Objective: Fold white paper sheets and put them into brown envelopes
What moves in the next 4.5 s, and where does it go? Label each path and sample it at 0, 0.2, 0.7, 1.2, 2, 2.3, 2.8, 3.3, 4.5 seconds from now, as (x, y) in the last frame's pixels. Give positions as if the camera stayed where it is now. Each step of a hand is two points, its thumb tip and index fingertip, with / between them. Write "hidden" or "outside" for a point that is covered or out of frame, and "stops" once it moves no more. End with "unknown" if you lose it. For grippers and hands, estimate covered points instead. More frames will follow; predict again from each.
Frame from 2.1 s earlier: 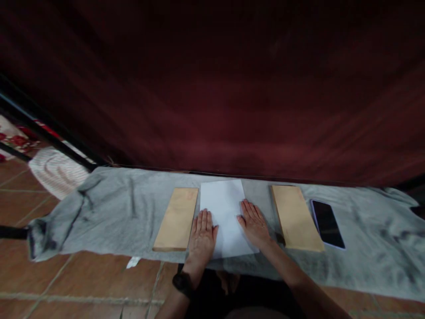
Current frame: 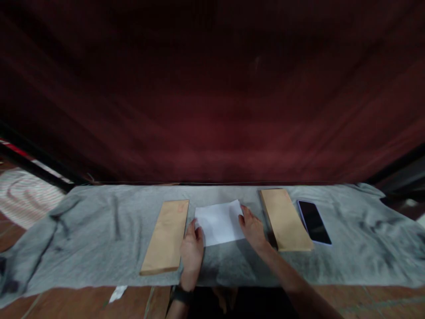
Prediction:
left hand: (198, 230)/(195, 221) (199, 230)/(199, 223) (218, 225)/(216, 213) (215, 226)/(209, 213) (211, 227)/(205, 214) (225, 219)/(221, 206) (212, 225)/(205, 211) (210, 225)/(206, 211) (210, 235)/(201, 221)
right hand: (243, 217)/(241, 209) (241, 217)/(238, 207) (221, 229)/(218, 216) (234, 226)/(232, 212) (228, 218)/(228, 206) (232, 218)/(231, 206) (230, 217)/(231, 203) (225, 222)/(226, 208) (230, 229)/(232, 214)

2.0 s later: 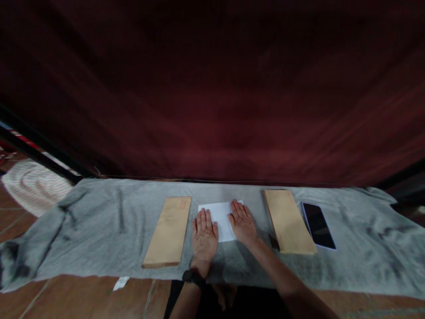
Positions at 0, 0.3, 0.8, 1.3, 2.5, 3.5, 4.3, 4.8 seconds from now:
white paper sheet: (222, 222) (223, 222) (222, 222) (221, 220) (221, 221) (234, 207) (220, 229) (222, 229)
left hand: (213, 225)/(207, 211) (227, 218)/(223, 204) (214, 222)/(208, 209) (212, 222)/(208, 208) (212, 233)/(203, 218) (207, 221)/(204, 213) (209, 234)/(205, 217) (220, 229)/(216, 215)
right hand: (230, 216)/(231, 204) (234, 217)/(234, 205) (232, 216)/(234, 202) (226, 220)/(228, 207) (232, 228)/(235, 212) (252, 208)/(236, 200) (228, 229)/(225, 216) (229, 230)/(227, 215)

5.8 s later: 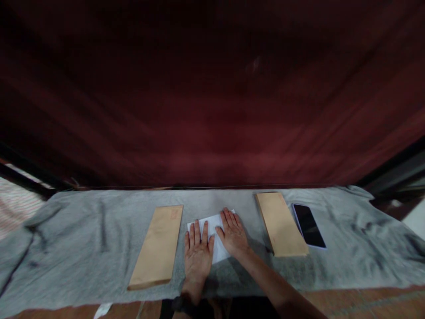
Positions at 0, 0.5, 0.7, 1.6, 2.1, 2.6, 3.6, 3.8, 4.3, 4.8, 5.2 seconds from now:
left hand: (210, 239)/(206, 223) (215, 249)/(209, 232) (217, 257)/(213, 238) (196, 267)/(209, 251) (221, 238)/(217, 221) (216, 237)/(213, 221) (217, 237)/(213, 222) (214, 241)/(206, 225) (218, 246)/(214, 228) (212, 255)/(205, 236) (213, 256)/(204, 237)
right hand: (219, 228)/(222, 213) (227, 228)/(231, 213) (227, 228)/(231, 213) (217, 237)/(215, 221) (220, 239)/(215, 224) (231, 240)/(233, 222) (230, 247)/(231, 228) (233, 247)/(234, 228) (236, 246)/(236, 227) (244, 246)/(241, 229) (242, 236)/(241, 227)

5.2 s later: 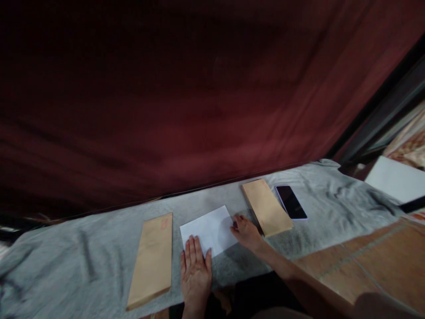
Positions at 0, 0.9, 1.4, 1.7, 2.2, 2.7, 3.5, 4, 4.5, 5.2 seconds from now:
white paper sheet: (209, 234) (203, 225) (212, 235) (211, 237) (211, 237) (212, 241) (209, 231) (208, 229) stops
left hand: (208, 254)/(196, 238) (187, 266)/(178, 250) (222, 267)/(221, 247) (224, 244)/(223, 229) (202, 248)/(198, 232) (196, 282)/(209, 261) (194, 247)/(196, 248) (192, 242)/(192, 246) (191, 234)/(190, 238) (191, 232)/(190, 235)
right hand: (234, 228)/(232, 220) (224, 241)/(216, 241) (231, 261)/(222, 258) (231, 260)/(219, 251) (232, 260)/(220, 253) (236, 258)/(225, 258) (225, 229)/(224, 221) (222, 223)/(221, 214) (220, 218)/(219, 211) (208, 231)/(204, 218)

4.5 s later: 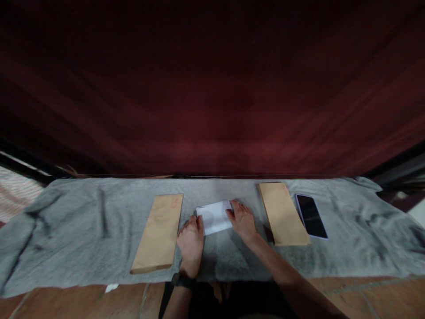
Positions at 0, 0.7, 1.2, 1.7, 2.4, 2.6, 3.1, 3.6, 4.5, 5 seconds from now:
white paper sheet: (215, 217) (214, 217) (214, 217) (215, 217) (215, 217) (215, 218) (216, 217) (215, 218) (220, 207) (223, 223)
left hand: (199, 220)/(196, 223) (199, 218)/(196, 220) (209, 217)/(207, 212) (215, 219)/(206, 206) (213, 220)/(203, 208) (212, 221)/(203, 208) (215, 221)/(210, 206) (227, 239)/(221, 220) (200, 226)/(199, 209) (206, 231)/(204, 213)
right hand: (229, 211)/(230, 204) (215, 221)/(214, 207) (217, 222)/(215, 207) (221, 220)/(219, 206) (225, 226)/(222, 211) (218, 234)/(216, 217) (231, 229)/(229, 213) (234, 228)/(230, 213) (226, 214)/(217, 209) unknown

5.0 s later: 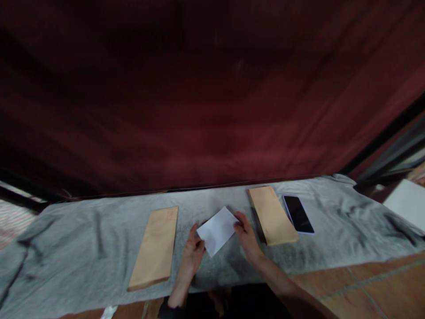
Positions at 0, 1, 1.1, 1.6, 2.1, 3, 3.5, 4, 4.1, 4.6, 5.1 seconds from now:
white paper sheet: (218, 230) (215, 232) (215, 233) (216, 232) (216, 233) (216, 231) (217, 231) (223, 238) (224, 239) (215, 222) (211, 239)
left hand: (202, 240)/(199, 222) (208, 247)/(201, 230) (207, 248)/(201, 231) (215, 247)/(213, 228) (209, 245)/(203, 229) (216, 241)/(213, 225) (204, 242)/(197, 226) (202, 237)/(205, 234) (205, 237)/(206, 232) (203, 229)/(208, 227) (204, 269)/(218, 252)

